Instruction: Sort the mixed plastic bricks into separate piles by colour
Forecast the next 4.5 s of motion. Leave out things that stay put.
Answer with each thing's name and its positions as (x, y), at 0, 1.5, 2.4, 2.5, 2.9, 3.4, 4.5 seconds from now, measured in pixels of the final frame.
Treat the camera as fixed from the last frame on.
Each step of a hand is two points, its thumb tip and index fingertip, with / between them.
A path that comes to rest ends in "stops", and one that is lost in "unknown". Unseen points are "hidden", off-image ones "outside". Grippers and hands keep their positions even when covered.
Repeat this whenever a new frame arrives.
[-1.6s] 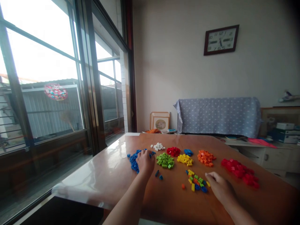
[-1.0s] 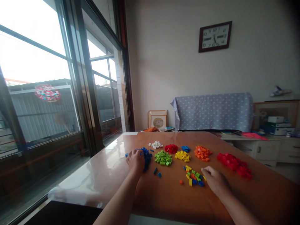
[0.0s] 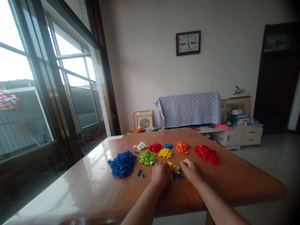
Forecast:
left hand: (169, 169)/(169, 170) (162, 165)/(166, 165) (161, 166)/(165, 165) (161, 166)/(165, 165) (160, 165)/(163, 164) (160, 165)/(162, 163) (163, 163)/(163, 160)
right hand: (182, 162)/(183, 168) (182, 163)/(182, 167) (174, 163)/(174, 165) (173, 164)/(174, 166) (174, 156)/(172, 155) (170, 159)/(170, 161) (165, 155)/(165, 159)

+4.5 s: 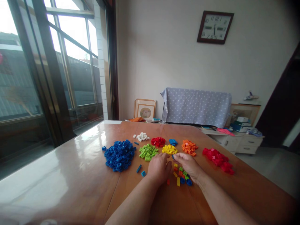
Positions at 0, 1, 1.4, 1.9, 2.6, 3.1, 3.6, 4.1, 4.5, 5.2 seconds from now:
long teal brick: (139, 168) (139, 168) (140, 169) (139, 166) (140, 168) (142, 167) (142, 166) (142, 150) (141, 146) (140, 142)
left hand: (170, 163)/(170, 160) (147, 157)/(147, 154) (136, 169)/(137, 169) (141, 168)/(141, 166) (139, 170)/(139, 167) (141, 170)/(138, 168) (142, 169)/(140, 169) (140, 153)/(141, 153) (139, 141)/(141, 140) (137, 142)/(141, 142)
right hand: (174, 155)/(172, 159) (194, 166)/(192, 166) (194, 167)/(191, 168) (194, 166)/(191, 168) (193, 167)/(191, 168) (193, 167)/(191, 168) (193, 166)/(190, 166) (189, 146)/(187, 148) (185, 148)/(184, 152) (183, 149)/(181, 152)

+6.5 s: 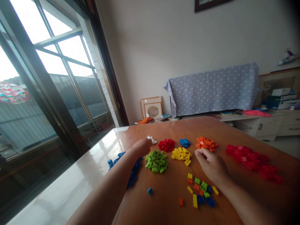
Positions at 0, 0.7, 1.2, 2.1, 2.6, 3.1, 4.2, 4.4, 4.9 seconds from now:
orange rectangular brick: (197, 187) (197, 187) (197, 187) (196, 183) (196, 167) (215, 156) hidden hidden hidden
small orange brick: (190, 181) (190, 181) (190, 181) (190, 181) (190, 181) (190, 181) (194, 162) (194, 159) hidden
left hand: (148, 150)/(152, 147) (149, 200)/(154, 194) (146, 204)/(150, 199) (162, 222)/(163, 224) (161, 220)/(163, 224) (161, 218)/(163, 221) (162, 218)/(163, 221) stops
right hand: (198, 154)/(197, 157) (205, 158)/(203, 159) (211, 161)/(208, 164) (202, 191)/(203, 194) (199, 171)/(201, 174) (215, 155)/(216, 156) (190, 182)/(191, 183) (196, 160)/(198, 161) (214, 154)/(214, 150)

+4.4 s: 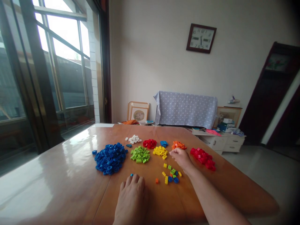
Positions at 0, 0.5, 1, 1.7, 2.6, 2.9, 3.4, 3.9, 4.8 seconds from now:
thin yellow brick: (180, 174) (180, 174) (180, 174) (177, 168) hidden hidden hidden hidden hidden
yellow square brick: (165, 165) (165, 165) (165, 165) (165, 165) (165, 166) (163, 155) hidden hidden hidden
small narrow yellow brick: (164, 174) (164, 174) (164, 174) (164, 174) (164, 174) (164, 174) (164, 174) (164, 175) (166, 153)
right hand: (172, 153)/(172, 155) (183, 152)/(183, 150) (181, 154)/(180, 155) (179, 170)/(179, 169) (167, 167)/(166, 165) (164, 159)/(162, 156) (162, 157)/(160, 156) (163, 173)/(164, 174) (168, 154)/(168, 156)

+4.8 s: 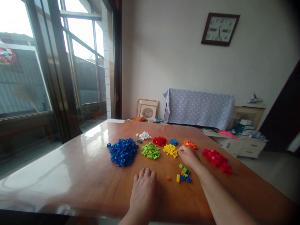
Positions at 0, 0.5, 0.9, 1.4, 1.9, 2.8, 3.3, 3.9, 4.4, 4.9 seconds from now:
lime green brick: (181, 166) (178, 163) (175, 162) (174, 155) hidden hidden hidden hidden hidden hidden
lime green brick: (185, 169) (185, 169) (185, 169) (185, 169) (182, 170) (165, 151) hidden hidden hidden hidden

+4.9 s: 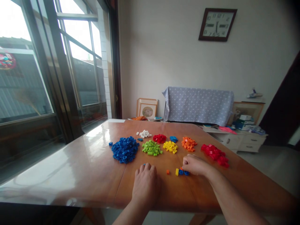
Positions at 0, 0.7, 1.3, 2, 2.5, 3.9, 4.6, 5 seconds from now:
small orange cube brick: (168, 172) (168, 172) (168, 172) (168, 172) (168, 172) (176, 148) hidden hidden
small lime green brick: (184, 167) (178, 159) (161, 148) hidden hidden hidden hidden hidden
flat orange brick: (181, 168) (181, 168) (180, 168) (179, 167) (188, 148) hidden hidden hidden
right hand: (185, 168)/(187, 169) (179, 159)/(180, 159) (161, 148)/(161, 146) (178, 165)/(183, 169) (188, 148)/(188, 151) (177, 150)/(176, 150) (191, 143)/(192, 139) (191, 142)/(192, 137)

